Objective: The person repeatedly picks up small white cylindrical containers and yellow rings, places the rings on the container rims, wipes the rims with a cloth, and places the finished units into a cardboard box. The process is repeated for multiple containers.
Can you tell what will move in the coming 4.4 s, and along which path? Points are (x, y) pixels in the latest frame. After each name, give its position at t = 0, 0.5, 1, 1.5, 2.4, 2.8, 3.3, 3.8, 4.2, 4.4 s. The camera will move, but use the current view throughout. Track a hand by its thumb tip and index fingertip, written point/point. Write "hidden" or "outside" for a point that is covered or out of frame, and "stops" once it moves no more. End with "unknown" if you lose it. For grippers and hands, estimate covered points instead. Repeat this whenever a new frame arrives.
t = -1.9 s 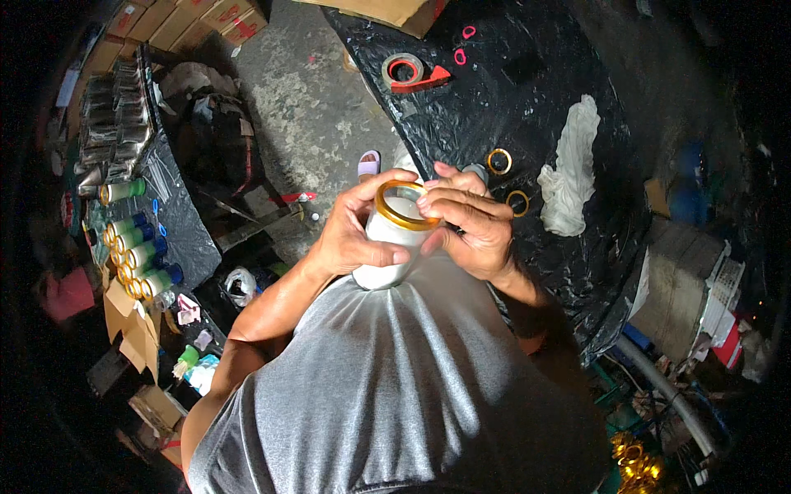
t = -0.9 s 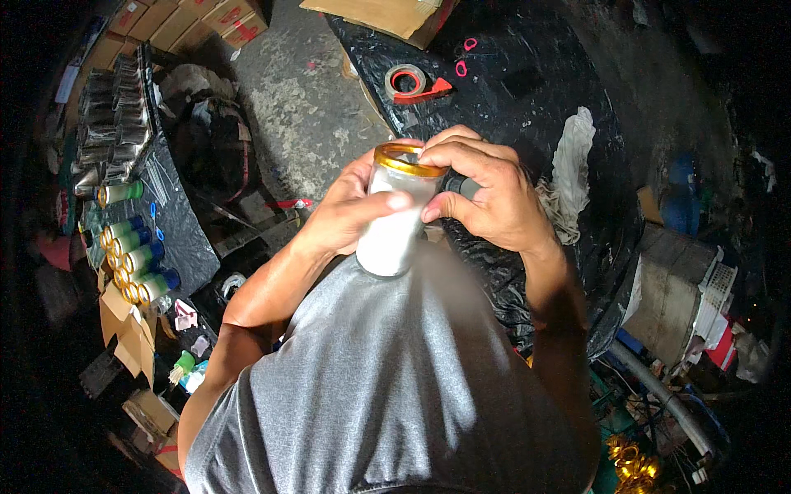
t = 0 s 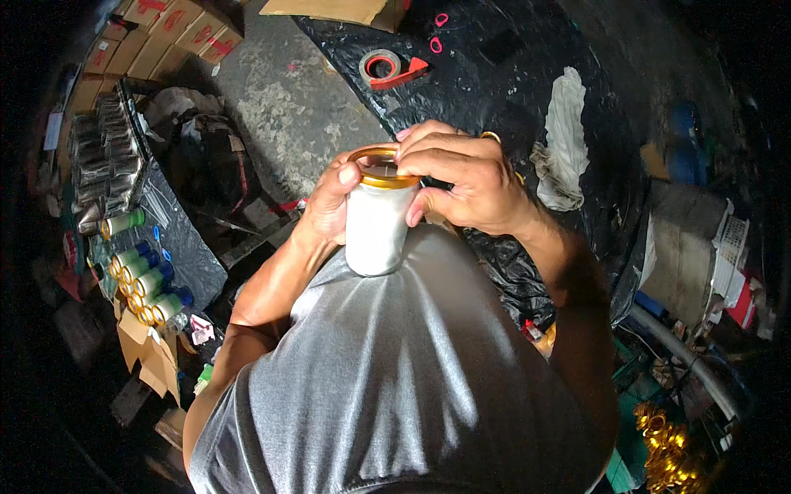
white candle in glass jar: (379, 216) (371, 202) (368, 142) (378, 150) (342, 116) (386, 115) (442, 110) (445, 110) (417, 111) (392, 152)
gold ring: (384, 167) (377, 153) (382, 137) (399, 141) (416, 118) (439, 121) (447, 110) (447, 108) (408, 82) (394, 107)
left hand: (342, 169)/(406, 153) (340, 160)/(406, 135) (397, 187)/(387, 107) (399, 177)/(392, 109) (406, 143)/(395, 78) (436, 137)/(430, 90) (458, 128)/(440, 89) (455, 126)/(446, 92) (418, 97)/(426, 77) (373, 116)/(425, 114)
right hand: (405, 218)/(400, 173) (400, 206)/(393, 157) (430, 160)/(415, 59) (426, 35)/(381, 54) (433, 106)/(421, 105) (453, 122)/(450, 111) (462, 103)/(462, 109) (444, 42)/(459, 41) (459, 108)/(469, 85) (418, 142)/(435, 87)

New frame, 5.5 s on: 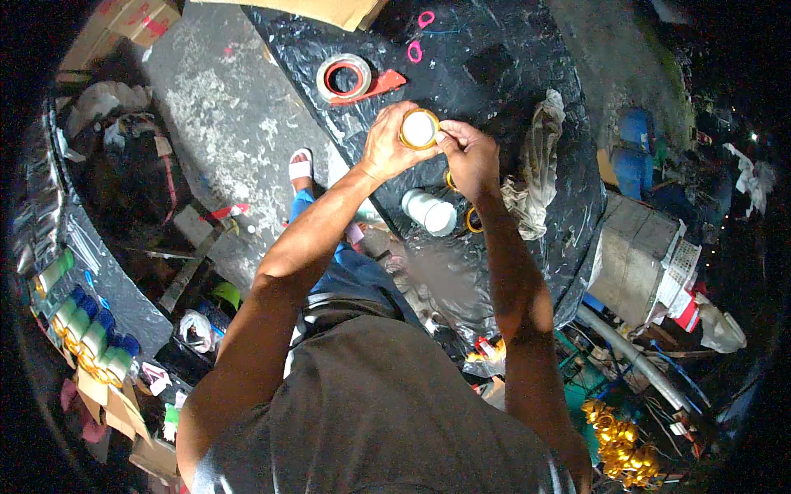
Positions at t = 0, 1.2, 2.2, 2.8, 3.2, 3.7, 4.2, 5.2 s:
white candle in glass jar: (417, 130) (366, 340) (375, 390) (371, 388) (372, 391) (407, 160) (412, 151) (404, 148)
gold ring: (418, 128) (356, 267) (373, 312) (364, 322) (368, 317) (414, 153) (423, 149) (412, 147)
left hand: (437, 146)/(417, 104) (271, 248)/(374, 266) (347, 330)/(387, 267) (336, 347)/(371, 274) (353, 339)/(380, 278) (422, 175)/(414, 127) (430, 166)/(423, 128) (423, 167)/(408, 124)
right hand: (436, 135)/(437, 128) (370, 322)/(372, 273) (398, 362)/(397, 334) (387, 365)/(389, 348) (387, 369)/(387, 333) (473, 145)/(472, 131) (472, 84)/(453, 88) (437, 105)/(439, 91)

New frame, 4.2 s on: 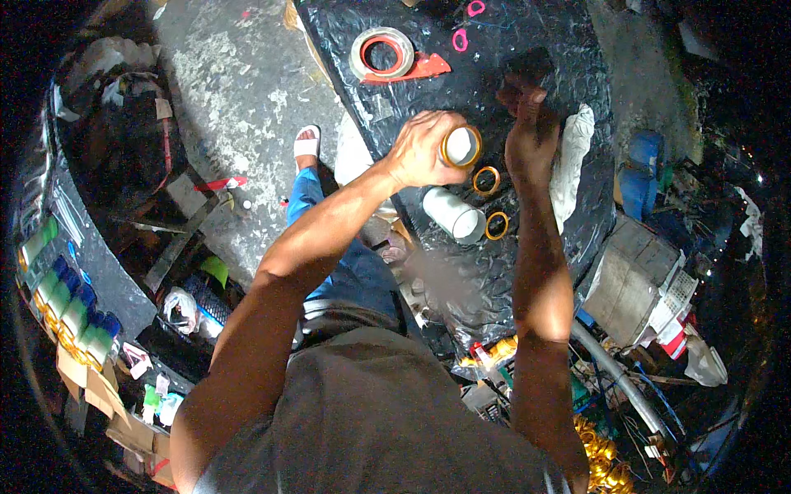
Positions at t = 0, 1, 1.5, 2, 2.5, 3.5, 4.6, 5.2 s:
white candle in glass jar: (455, 147) (446, 142) stops
white candle in glass jar: (454, 215) (454, 215) (454, 215) (454, 215) (454, 215) (448, 213) (442, 333) (425, 335)
gold ring: (461, 146) (448, 141) (437, 142) (438, 140) (500, 131) (460, 217) (462, 325) (445, 326)
left hand: (465, 165)/(466, 123) (456, 164)/(449, 115) (450, 165)/(440, 117) (445, 162)/(429, 91) (447, 169)/(437, 96) (459, 236)/(451, 174) (413, 340)/(443, 298) (392, 341)/(434, 290)
right hand: (536, 89)/(508, 87) (484, 101)/(488, 86) (459, 150)/(469, 128) (429, 159)/(444, 121) (479, 160)/(501, 117) (447, 234)/(473, 198) (564, 359)/(521, 266) (567, 397)/(511, 274)

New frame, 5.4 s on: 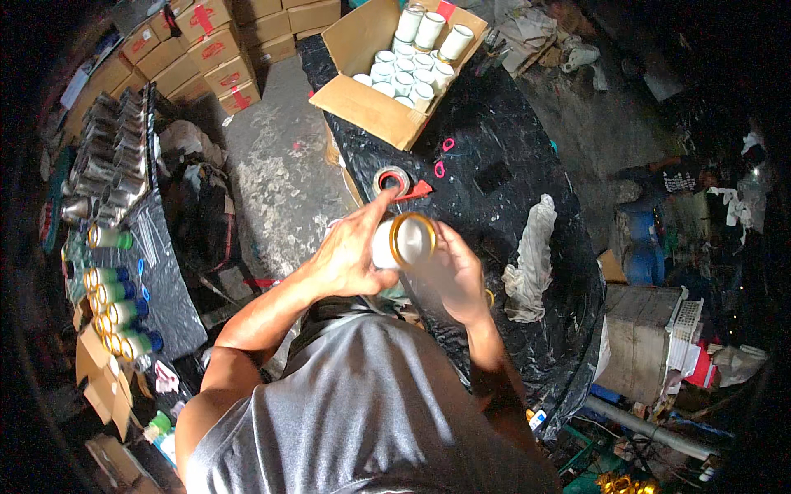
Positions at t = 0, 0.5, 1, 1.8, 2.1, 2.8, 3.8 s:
white candle in glass jar: (400, 243) (381, 78) (408, 48) (397, 28) (398, 29) hidden hidden
gold ring: (414, 240) (393, 63) (396, 46) hidden hidden hidden hidden
gold ring: (469, 266) (469, 266) (469, 266) (469, 266) (469, 266) (469, 266) (447, 254)
left hand: (386, 270)/(391, 187) (395, 91)/(382, 49) (397, 50)/(385, 62) (333, 115)/(335, 102) (333, 120)/(336, 103) (338, 186)/(347, 166) (423, 259)/(413, 224)
right hand: (418, 269)/(430, 220) (361, 127)/(389, 104) (425, 57)/(423, 57) (385, 33)/(406, 20) (407, 28)/(425, 15) (440, 340)/(462, 333) (442, 266)/(456, 242)

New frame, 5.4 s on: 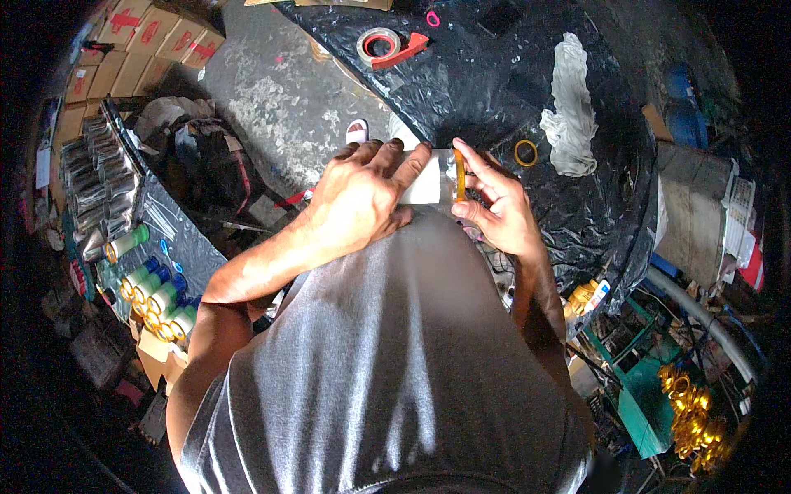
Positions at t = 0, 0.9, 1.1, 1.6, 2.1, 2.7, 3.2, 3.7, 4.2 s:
white candle in glass jar: (418, 178) (396, 190) (310, 205) (350, 215) (423, 186) (461, 190) (471, 190) (472, 145) (462, 91)
gold ring: (460, 177) (465, 165) (517, 142) (503, 158) (463, 170) (461, 177) (471, 184) (475, 141) (455, 85)
left hand: (401, 212)/(423, 147) (383, 214)/(403, 160) (275, 198)/(394, 155) (337, 221)/(402, 144) (392, 203)/(420, 133) (406, 206)/(435, 153) (415, 206)/(442, 154) (440, 159)/(449, 115) (461, 113)/(449, 75)
right hand: (447, 212)/(455, 145) (455, 201)/(455, 136) (525, 171)/(511, 110) (514, 189)/(506, 118) (442, 208)/(463, 129) (445, 210)/(454, 142) (456, 214)/(467, 155) (450, 168)/(481, 117) (694, 242)/(715, 233)

